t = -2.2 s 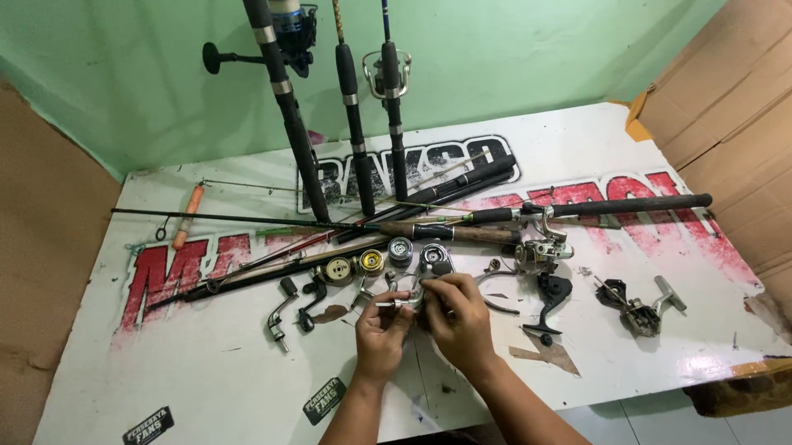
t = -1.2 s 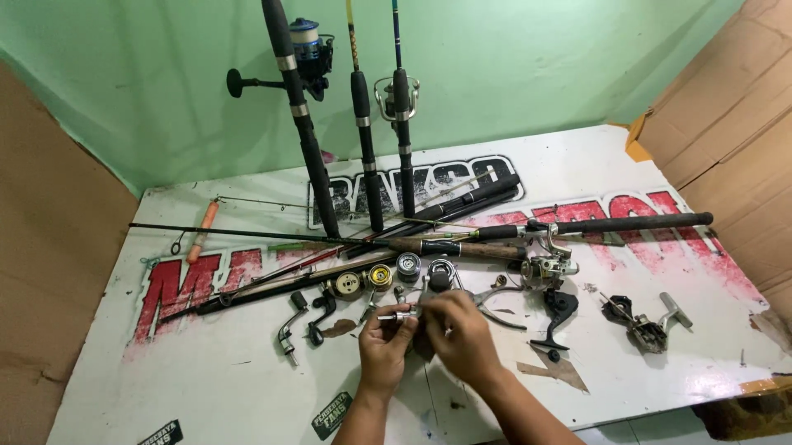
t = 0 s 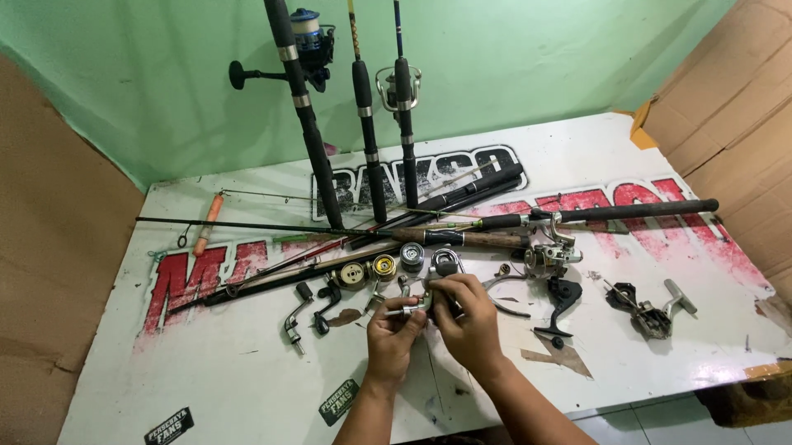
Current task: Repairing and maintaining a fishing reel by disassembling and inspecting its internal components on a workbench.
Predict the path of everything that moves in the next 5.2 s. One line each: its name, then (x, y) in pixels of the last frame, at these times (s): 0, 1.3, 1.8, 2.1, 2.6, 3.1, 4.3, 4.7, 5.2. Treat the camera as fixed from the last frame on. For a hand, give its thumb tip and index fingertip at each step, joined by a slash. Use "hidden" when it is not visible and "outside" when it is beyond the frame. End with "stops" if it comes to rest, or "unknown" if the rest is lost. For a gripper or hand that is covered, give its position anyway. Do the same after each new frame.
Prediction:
gray piece of sandpaper: (443, 299) (432, 305) (429, 300) (426, 296) (427, 295) (440, 306) (436, 306) (442, 305) (445, 305)
left hand: (419, 317)/(415, 302) (419, 317)/(411, 293) (420, 319)/(419, 295) (416, 319)/(414, 291) (414, 322)/(418, 295) (420, 324)/(425, 302) (418, 324)/(421, 300) (421, 325)/(427, 300) (422, 322)/(410, 286)
right hand: (435, 299)/(433, 284) (433, 304)/(431, 291) (428, 313)/(424, 301) (425, 314)/(421, 302) (423, 314)/(420, 305) (430, 304)/(426, 290) (429, 307)/(425, 291) (432, 306)/(428, 290) (433, 310)/(436, 299)

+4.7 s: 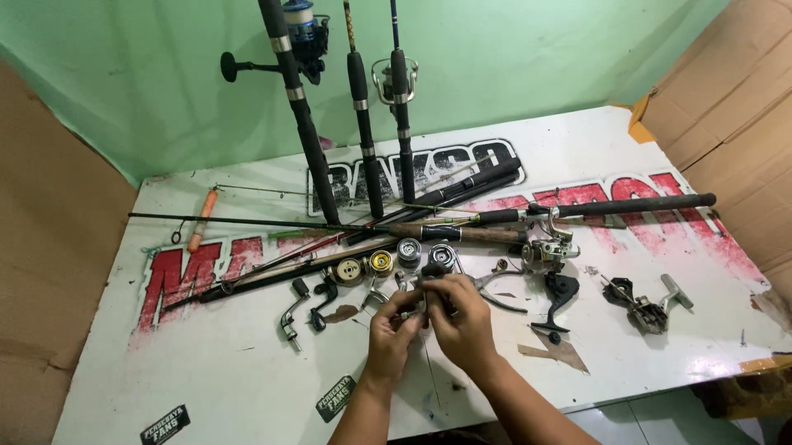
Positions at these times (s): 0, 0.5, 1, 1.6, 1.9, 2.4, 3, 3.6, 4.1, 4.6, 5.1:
gray piece of sandpaper: (439, 300) (443, 300) (443, 302) (439, 300) (442, 300) (448, 302) (435, 289) (430, 288) (432, 285) (429, 288) (445, 296)
left hand: (418, 320)/(424, 295) (419, 317)/(408, 281) (418, 312)/(417, 296) (422, 314)/(419, 297) (420, 315)/(418, 298) (424, 316)/(418, 299) (419, 316)/(413, 302) (412, 311)/(409, 299) (410, 312)/(405, 302) (416, 314)/(409, 300) (418, 316)/(414, 301)
right hand: (430, 301)/(426, 285) (430, 306)/(433, 294) (433, 301)/(434, 288) (431, 302)/(428, 296) (436, 301)/(431, 295) (439, 305)/(437, 292) (432, 307)/(426, 299) (422, 318)/(416, 307) (424, 318)/(414, 309) (425, 305)/(423, 294) (434, 288)/(434, 278)

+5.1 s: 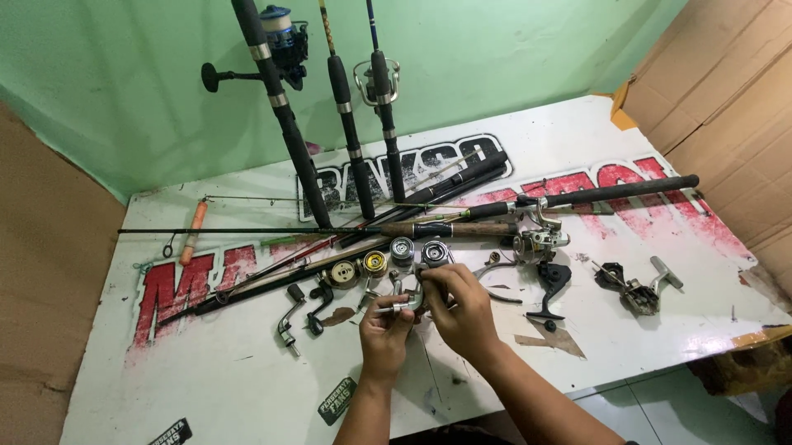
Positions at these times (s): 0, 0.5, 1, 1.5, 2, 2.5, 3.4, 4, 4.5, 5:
silver reel crank handle with dark knob: (415, 300) (406, 299) (417, 296) (412, 279) (411, 283) (410, 286) (414, 281) (431, 284) (421, 281) (419, 275)
gray piece of sandpaper: (436, 293) (422, 293) (438, 295) (429, 279) (430, 285) (424, 278) (426, 287) (445, 306) (445, 295) (442, 296)
left hand: (411, 314)/(406, 300) (406, 308)/(401, 296) (415, 310)/(408, 297) (407, 291)/(410, 273) (419, 289)/(416, 272) (426, 294)/(420, 277) (405, 290)/(406, 279) (430, 298)/(415, 289) (430, 299)/(424, 283) (422, 301)/(418, 285)
right hand: (425, 286)/(424, 276) (418, 308)/(415, 297) (430, 291)/(427, 278) (425, 286)/(419, 276) (424, 292)/(417, 282) (423, 293)/(416, 287) (425, 291)/(418, 284) (439, 278)/(447, 270) (423, 292)/(423, 281) (424, 294)/(421, 281)

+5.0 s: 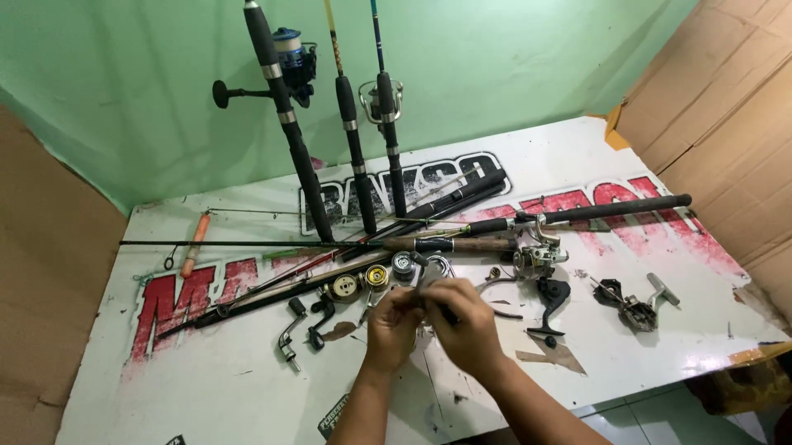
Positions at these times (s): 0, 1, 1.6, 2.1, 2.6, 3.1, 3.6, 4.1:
gray piece of sandpaper: (443, 308) (446, 300) (447, 298) (434, 300) (436, 280) (442, 288) (437, 290) (431, 284)
right hand: (425, 306)/(422, 293) (434, 294)/(434, 285) (435, 292)/(435, 280) (424, 305)/(423, 294) (427, 295)/(424, 292) (432, 287)/(432, 275) (426, 301)/(427, 290) (424, 299)/(423, 290)

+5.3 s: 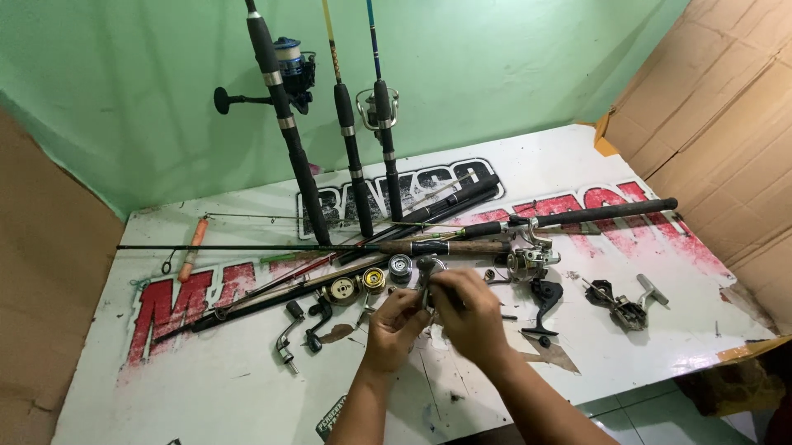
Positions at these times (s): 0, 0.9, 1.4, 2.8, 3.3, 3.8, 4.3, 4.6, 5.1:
silver reel crank handle with dark knob: (424, 293) (420, 292) (419, 286) (420, 295) (424, 287) (423, 297) (428, 294) (431, 293) (423, 314)
gray piece of sandpaper: (445, 297) (440, 297) (436, 297) (437, 298) (436, 311) (441, 303) (437, 309) (458, 298) (443, 315)
left hand: (427, 316)/(428, 299) (420, 316)/(424, 298) (417, 310)/(427, 296) (426, 313)/(423, 294) (423, 311)/(422, 291) (426, 311)/(413, 285) (413, 306)/(406, 288) (422, 305)/(415, 291) (422, 327)/(415, 309)
right hand: (433, 289)/(433, 278) (430, 292)/(430, 281) (423, 301)/(422, 293) (431, 297)/(428, 286) (429, 302)/(429, 295) (440, 293)/(442, 282) (442, 292)/(442, 283) (441, 288)/(444, 281) (437, 316)/(436, 307)

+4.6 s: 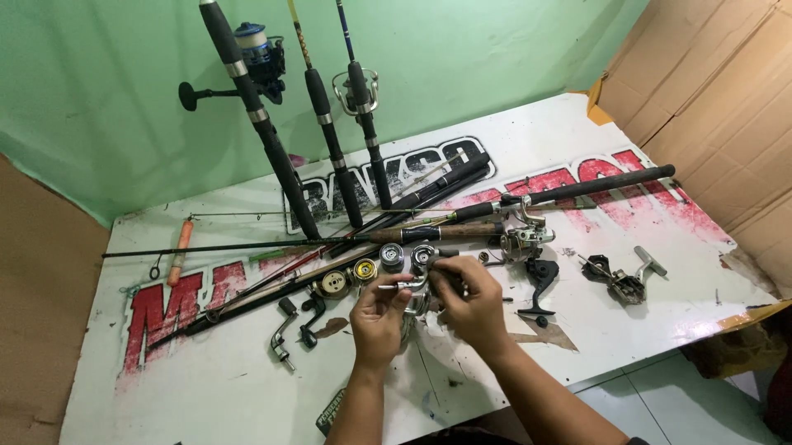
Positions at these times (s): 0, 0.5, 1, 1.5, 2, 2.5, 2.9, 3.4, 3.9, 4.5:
silver reel crank handle with dark knob: (420, 279) (412, 301) (415, 304) (410, 307) (414, 309) (413, 310) (400, 313) (407, 316) (395, 320) (386, 317)
gray piece of sandpaper: (447, 283) (432, 301) (438, 299) (432, 308) (436, 305) (431, 303) (414, 302) (415, 302) (412, 302) (456, 306)
left hand: (410, 292)/(403, 278) (412, 314)/(404, 297) (409, 318)/(401, 302) (408, 320)/(399, 303) (411, 323)/(402, 309) (407, 324)/(399, 310) (402, 321)/(391, 310) (405, 327)/(394, 315) (406, 328)/(394, 316) (381, 329)/(370, 319)
right hand: (429, 274)/(432, 266) (426, 302)/(425, 294) (426, 299)/(425, 285) (423, 312)/(421, 301) (426, 303)/(423, 290) (425, 307)/(421, 291) (414, 319)/(409, 309) (419, 311)/(413, 302) (417, 313)/(409, 311) (444, 300)/(441, 284)

